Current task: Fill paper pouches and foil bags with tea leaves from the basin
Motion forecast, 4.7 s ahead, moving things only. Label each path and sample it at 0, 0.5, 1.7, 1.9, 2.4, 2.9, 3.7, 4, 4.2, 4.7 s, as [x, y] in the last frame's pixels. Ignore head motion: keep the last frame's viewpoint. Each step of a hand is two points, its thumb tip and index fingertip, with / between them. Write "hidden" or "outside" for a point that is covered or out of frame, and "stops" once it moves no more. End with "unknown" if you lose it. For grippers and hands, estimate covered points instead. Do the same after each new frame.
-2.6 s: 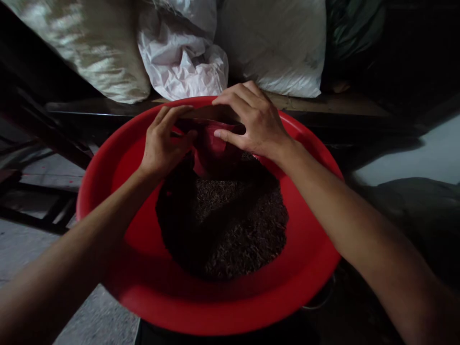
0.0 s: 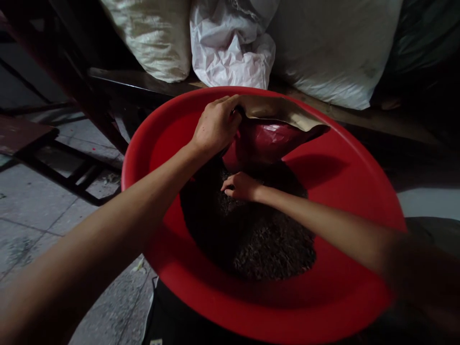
dark red paper pouch: [267, 134] [275, 137] [274, 136] [275, 137] [274, 136] [271, 139] [275, 139] [279, 139] stops
left hand: [237, 113]/[246, 114] [238, 116]/[248, 116] [235, 120]/[249, 118] [234, 120]/[249, 118] [235, 120]/[250, 118] [232, 119]/[248, 117] [237, 120]/[248, 119] [242, 119]/[252, 120] [243, 120]/[258, 116] [245, 119]/[257, 118]
right hand: [227, 192]/[221, 193] [218, 178]/[218, 175] [247, 230]/[244, 232] [244, 227]/[237, 227] [244, 223]/[234, 214] [251, 221]/[249, 223] [254, 200]/[256, 209] [256, 200]/[258, 205] [256, 195]/[253, 199] [262, 216]/[256, 213]

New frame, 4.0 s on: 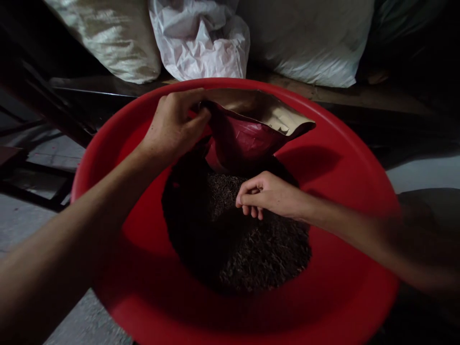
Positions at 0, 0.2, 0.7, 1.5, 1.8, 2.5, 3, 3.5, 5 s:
dark red paper pouch: [250, 132] [250, 132] [252, 130] [251, 133] [248, 132] [252, 130] [249, 120] [251, 129] [249, 132]
left hand: [204, 115]/[218, 114] [206, 116]/[223, 109] [207, 115]/[223, 111] [209, 114]/[226, 112] [208, 113]/[223, 113] [207, 111]/[223, 109] stops
right hand: [236, 202]/[238, 208] [236, 197]/[234, 201] [249, 216]/[243, 213] [237, 196]/[239, 200] [215, 199]/[211, 196] [228, 203]/[223, 197] [234, 171]/[221, 169] [238, 229]/[237, 226] [252, 189]/[250, 195]

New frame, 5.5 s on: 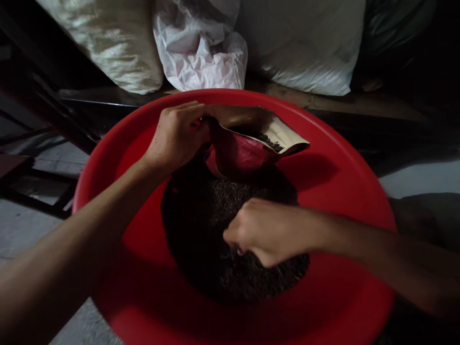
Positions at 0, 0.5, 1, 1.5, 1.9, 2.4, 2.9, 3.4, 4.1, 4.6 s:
dark red paper pouch: [248, 142] [248, 141] [252, 142] [251, 141] [261, 145] [240, 140] [241, 141] [242, 145] [246, 153] [257, 156]
left hand: [206, 122]/[222, 118] [206, 122]/[222, 115] [209, 120]/[226, 115] [213, 118]/[225, 116] [215, 122]/[229, 129] [204, 114]/[217, 119] [220, 126]/[220, 133] [231, 124]/[218, 123] [230, 133]/[230, 134] [236, 134]/[230, 137]
right hand: [242, 242]/[237, 244] [307, 124]/[304, 106] [250, 182]/[260, 177] [231, 211]/[235, 194] [224, 230]/[215, 212] [263, 177]/[255, 159] [258, 151]/[256, 134] [261, 138]/[268, 127] [247, 137]/[252, 136] [247, 134]/[249, 140]

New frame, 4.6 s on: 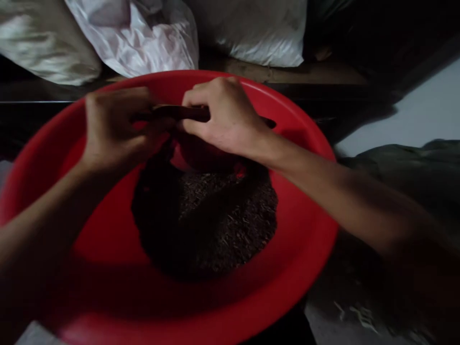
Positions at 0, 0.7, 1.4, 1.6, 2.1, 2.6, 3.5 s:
dark red paper pouch: [201, 140] [186, 133] [176, 128] [179, 139] [186, 144] [193, 148] [192, 137]
left hand: [171, 119]/[166, 124] [145, 108]/[138, 113] [123, 123]/[127, 130] [149, 126]/[148, 126] [175, 121]/[181, 121] [175, 125]/[183, 134] [153, 114]/[150, 119]
right hand: [183, 118]/[188, 124] [216, 116]/[213, 113] [205, 109]/[203, 81] [202, 115]/[209, 114] [215, 117]/[202, 121] [193, 121]/[196, 130] [229, 113]/[230, 120]

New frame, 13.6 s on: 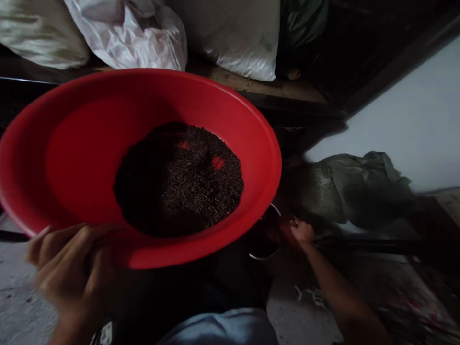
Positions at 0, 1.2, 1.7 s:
dark red paper pouch: [277, 230] hidden [178, 92]
left hand: [110, 244]/[122, 235] outside/[98, 36] [110, 60]/[142, 75]

